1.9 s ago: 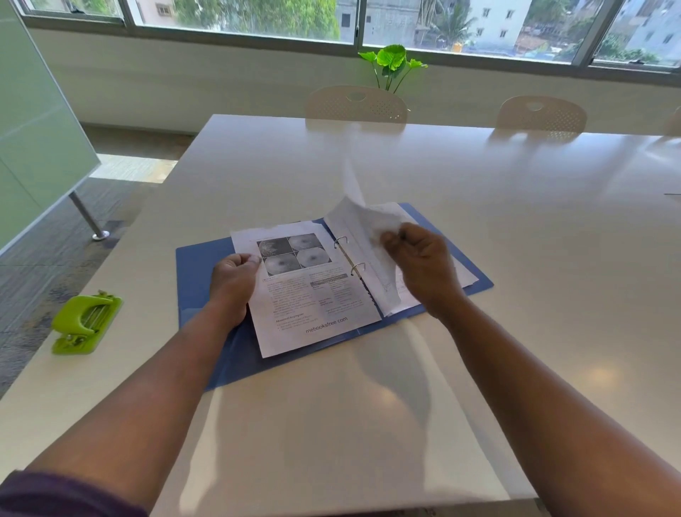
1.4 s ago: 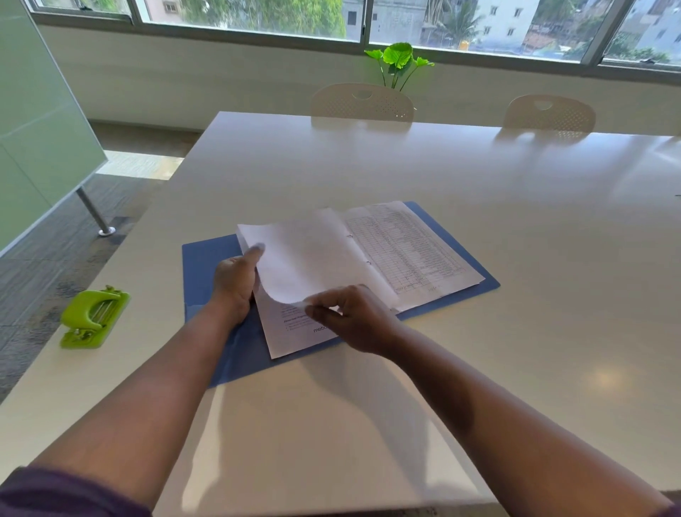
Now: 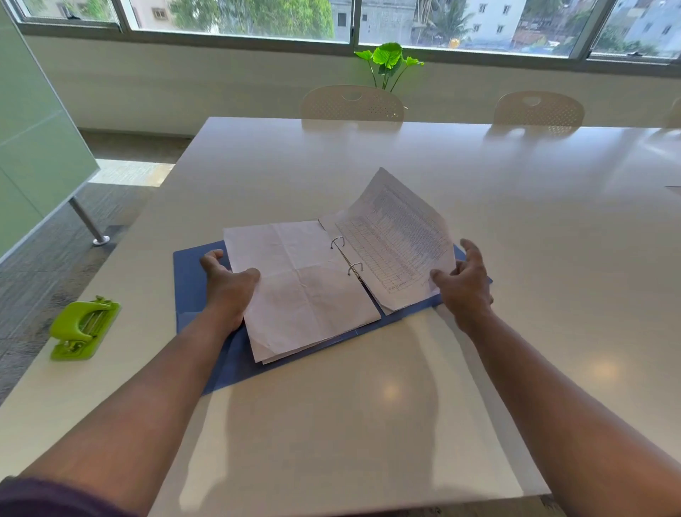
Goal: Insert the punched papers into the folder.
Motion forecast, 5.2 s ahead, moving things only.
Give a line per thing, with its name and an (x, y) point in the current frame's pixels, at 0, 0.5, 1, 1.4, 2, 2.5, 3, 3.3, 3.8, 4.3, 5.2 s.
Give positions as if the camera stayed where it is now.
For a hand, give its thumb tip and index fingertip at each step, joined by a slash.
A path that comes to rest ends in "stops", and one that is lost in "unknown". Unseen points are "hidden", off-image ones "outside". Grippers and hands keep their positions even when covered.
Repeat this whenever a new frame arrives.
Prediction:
stack of punched papers: (343, 269) (342, 272) (343, 274) (344, 276) (344, 277) (342, 277) (341, 274) (343, 277) (329, 272) (289, 280) (291, 283)
left hand: (254, 272)/(226, 256) (254, 254)/(262, 272) (259, 251)/(255, 273) (257, 270)/(249, 268) (253, 277)/(228, 255) (255, 278)/(233, 256) (255, 277)/(237, 255) (255, 277)/(246, 257) (254, 278)/(255, 264) (224, 243)/(256, 261) (250, 275)/(243, 263)
right hand: (435, 270)/(461, 241) (375, 248)/(370, 236) (307, 325)/(304, 317) (379, 278)/(388, 268) (419, 280)/(456, 264) (427, 281)/(459, 266) (449, 252)/(467, 249) (452, 263)/(454, 263) (401, 219)/(400, 230) (292, 304)/(295, 315) (357, 303)/(361, 287)

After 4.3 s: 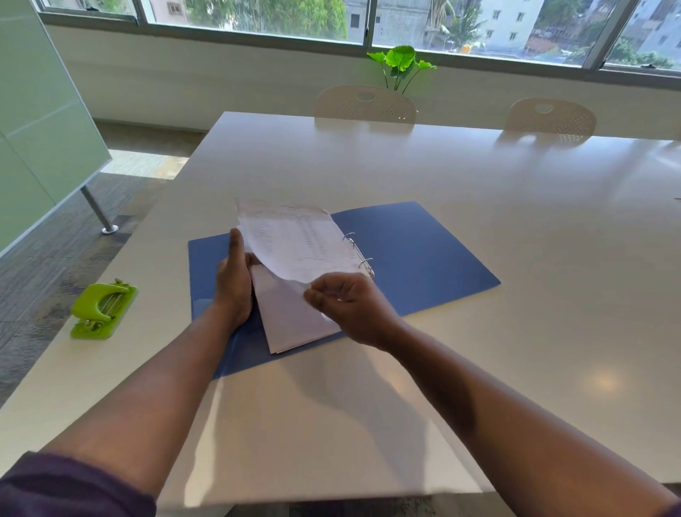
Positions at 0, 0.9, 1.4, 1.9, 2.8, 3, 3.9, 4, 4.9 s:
stack of punched papers: (303, 272) (303, 276) (302, 276) (293, 275) (354, 283) (352, 284) (352, 281) (351, 281) (360, 258)
left hand: (241, 233)/(271, 252) (264, 266)/(258, 253) (258, 259)/(258, 259) (262, 214)/(261, 222) (279, 280)/(239, 274) (281, 285)/(242, 274) (247, 262)/(248, 266) (250, 261)/(249, 265) (318, 204)/(322, 196)
right hand: (307, 293)/(309, 305) (367, 297)/(371, 283) (363, 298)/(366, 294) (283, 338)/(313, 268) (450, 290)/(491, 273) (381, 289)/(391, 255) (312, 322)/(316, 294) (312, 322)/(317, 294) (353, 210)/(361, 197)

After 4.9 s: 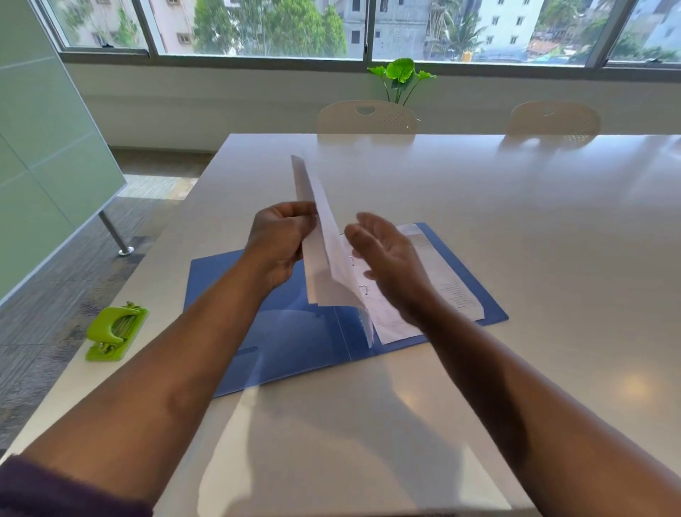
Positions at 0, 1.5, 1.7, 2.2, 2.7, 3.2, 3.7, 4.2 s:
blue ring binder folder: (335, 307) (335, 307) (335, 307) (335, 307) (335, 307) (335, 307) (335, 290) (332, 290)
stack of punched papers: (362, 272) (407, 263) (411, 264) (415, 277) (416, 261) (410, 272) (405, 278) (407, 292)
left hand: (318, 221)/(321, 213) (377, 221)/(379, 216) (366, 220)/(364, 204) (381, 226)/(360, 203) (386, 228)/(377, 209) (371, 289)/(353, 256) (372, 293)/(358, 265) (362, 300)/(360, 270)
right hand: (349, 227)/(359, 212) (417, 258)/(419, 223) (456, 260)/(440, 236) (439, 246)/(450, 234) (459, 255)/(441, 225) (464, 285)/(465, 261) (440, 283)/(464, 271) (441, 300)/(469, 290)

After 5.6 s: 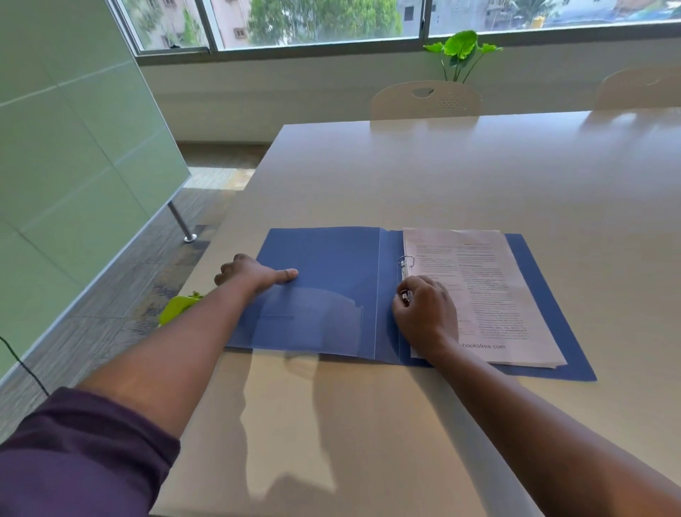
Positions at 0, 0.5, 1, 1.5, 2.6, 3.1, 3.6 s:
blue ring binder folder: (388, 298) (384, 284) (434, 287) (522, 281) (463, 296) (401, 284) (399, 286)
left hand: (300, 271)/(247, 270) (254, 221)/(247, 232) (394, 140)/(403, 172) (474, 277)/(458, 248) (410, 269)/(392, 257) (366, 271)/(340, 243) (375, 272)/(356, 245)
right hand: (401, 297)/(400, 298) (401, 296)/(399, 297) (454, 214)/(439, 231) (564, 228)/(549, 233) (489, 302)/(528, 292) (428, 286)/(462, 280) (430, 280)/(454, 259)

